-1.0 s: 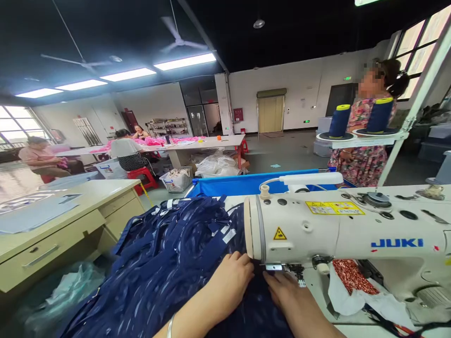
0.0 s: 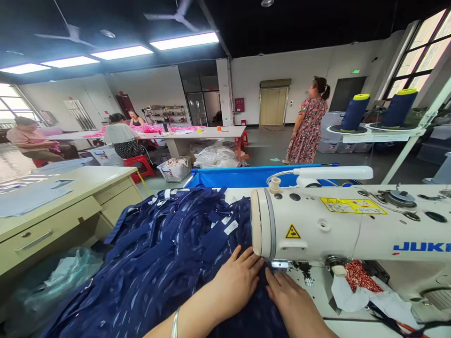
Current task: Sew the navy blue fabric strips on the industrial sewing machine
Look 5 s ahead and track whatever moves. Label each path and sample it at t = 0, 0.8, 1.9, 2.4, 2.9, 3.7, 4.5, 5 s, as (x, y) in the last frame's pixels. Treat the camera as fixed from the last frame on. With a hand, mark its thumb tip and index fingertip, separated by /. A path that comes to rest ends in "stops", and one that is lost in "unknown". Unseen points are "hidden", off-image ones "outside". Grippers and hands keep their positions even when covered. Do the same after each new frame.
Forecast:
navy blue fabric garment: (252, 300) (261, 299) (261, 295) (260, 298) (260, 298) (260, 299) (260, 298) (261, 295)
right hand: (277, 285)/(265, 272) (282, 271)/(276, 263) (292, 270)/(264, 254) (294, 271)/(274, 261) stops

